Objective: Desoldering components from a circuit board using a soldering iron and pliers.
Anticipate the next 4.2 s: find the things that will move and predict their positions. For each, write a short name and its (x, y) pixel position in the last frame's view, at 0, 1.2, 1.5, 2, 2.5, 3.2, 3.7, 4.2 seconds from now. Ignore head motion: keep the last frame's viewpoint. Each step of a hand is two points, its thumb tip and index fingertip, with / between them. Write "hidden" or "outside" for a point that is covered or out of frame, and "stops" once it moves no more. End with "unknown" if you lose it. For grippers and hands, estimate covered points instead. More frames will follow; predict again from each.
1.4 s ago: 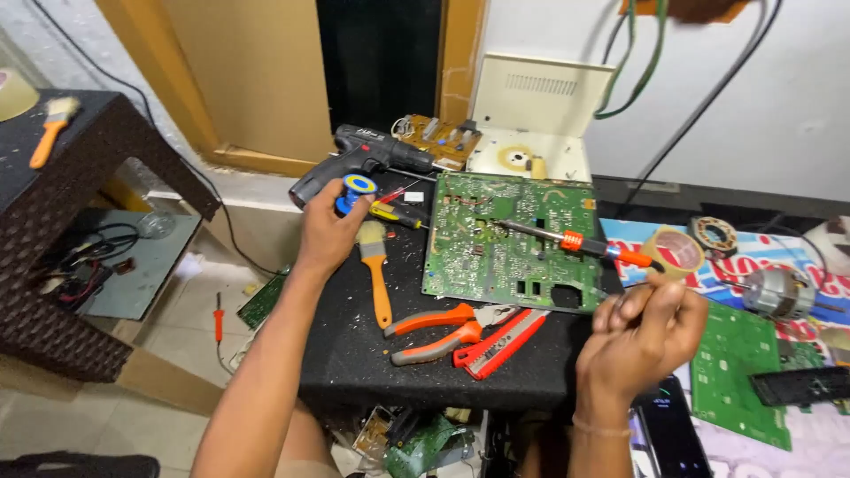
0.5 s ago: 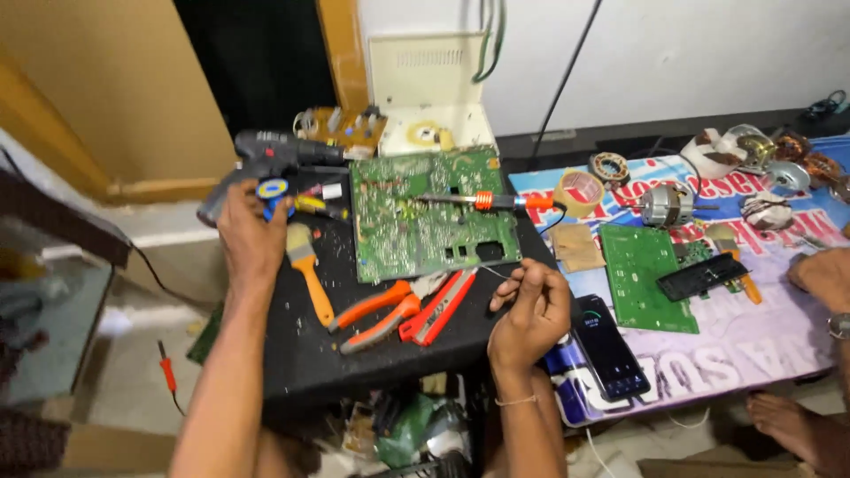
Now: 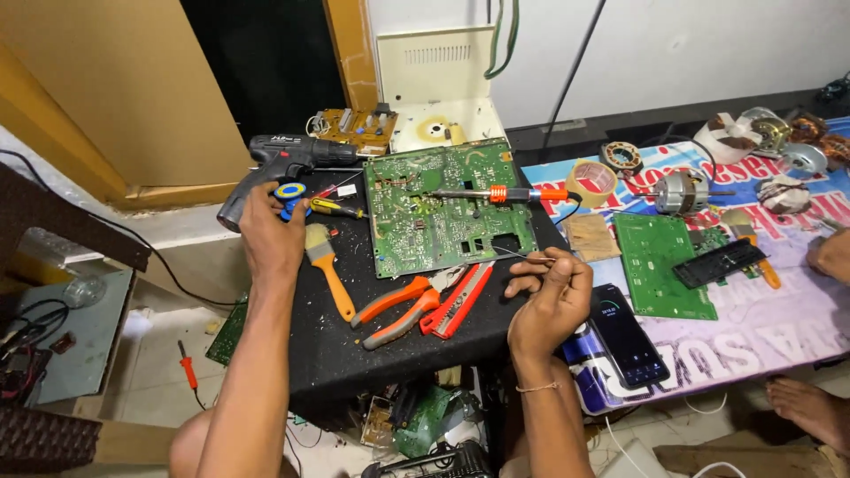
short piece of solder wire: (515, 255) (518, 253) (518, 258) (525, 256) (529, 253) (358, 210) (337, 192) (308, 184)
left hand: (306, 206)/(277, 188) (306, 218)/(279, 180) (332, 239)/(340, 225) (503, 251)/(506, 255) (505, 251)/(513, 268) (395, 221)/(397, 221) (354, 209)/(366, 212) (345, 202)/(365, 208)
right hand: (571, 260)/(553, 252) (553, 249)/(550, 245) (561, 253)/(552, 248) (561, 254)/(558, 249) (565, 254)/(564, 249) (537, 224)/(537, 219) (547, 184)/(537, 195) (533, 187)/(535, 192)

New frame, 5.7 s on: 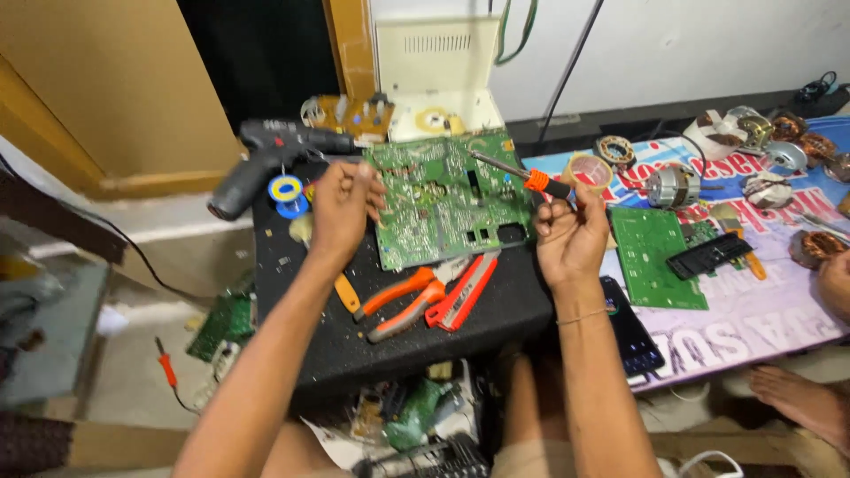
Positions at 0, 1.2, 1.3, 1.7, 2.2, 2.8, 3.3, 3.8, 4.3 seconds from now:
orange and black soldering iron: (538, 181) (538, 203) (541, 204) (541, 205) (551, 199) (535, 201) stops
short piece of solder wire: (323, 159) (411, 187) (416, 187) (419, 187) (424, 184) (423, 187) (427, 190) stops
left hand: (364, 168)/(371, 173) (400, 193)/(404, 188) (406, 195)/(410, 190) (407, 193)/(412, 186) (409, 193)/(415, 184) (408, 194)/(414, 188) (417, 196)/(421, 189) stops
right hand: (588, 184)/(573, 189) (589, 195)/(571, 196) (593, 197)/(572, 198) (595, 202)/(575, 200) (603, 203)/(584, 198) (591, 195)/(568, 197) (583, 200)/(568, 203) stops

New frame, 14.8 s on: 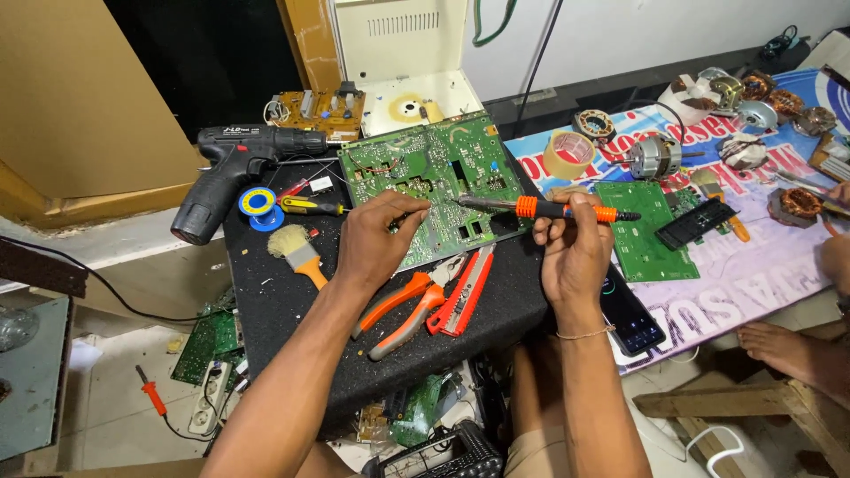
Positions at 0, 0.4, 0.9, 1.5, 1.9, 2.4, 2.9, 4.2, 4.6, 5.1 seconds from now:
short piece of solder wire: (437, 203) (437, 203) (438, 204) (438, 204) (436, 206) (439, 207) (436, 208) (436, 206) (425, 195) (395, 185)
left hand: (419, 214)/(426, 211) (420, 215)/(428, 208) (420, 215)/(429, 207) (420, 217)/(427, 207) (420, 217)/(429, 208) (421, 219)/(430, 210) (420, 224)/(428, 216) (418, 219)/(427, 211) (410, 207)/(415, 193) (382, 194)/(385, 186)

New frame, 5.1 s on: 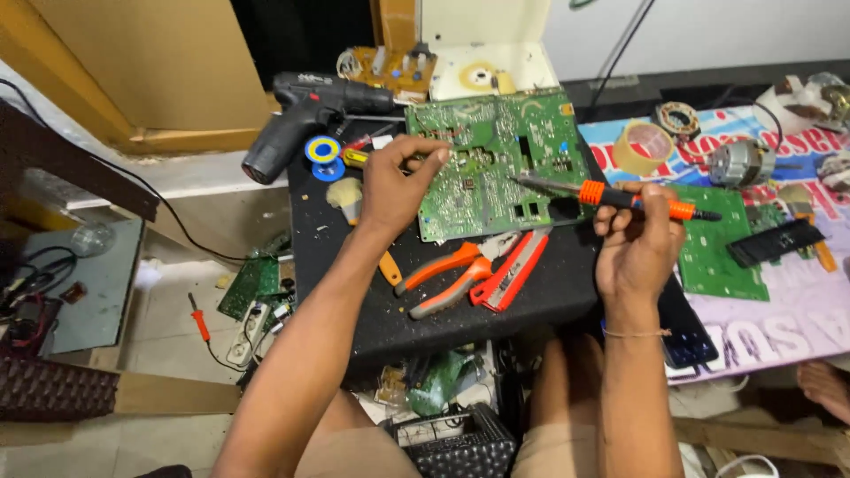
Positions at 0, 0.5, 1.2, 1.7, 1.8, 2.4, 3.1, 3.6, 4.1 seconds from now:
short piece of solder wire: (456, 147) (393, 123) (387, 124) (414, 143) stops
left hand: (441, 156)/(446, 147) (376, 136)/(378, 122) (370, 137)/(371, 129) (403, 155)/(405, 151) stops
right hand: (653, 188)/(635, 189) (648, 190)/(633, 190) (651, 191)/(633, 191) (650, 184)/(632, 185) (649, 184)/(631, 184) (648, 183)/(632, 183) (635, 191)/(620, 190) (634, 201)/(621, 197) (630, 204)/(619, 200)

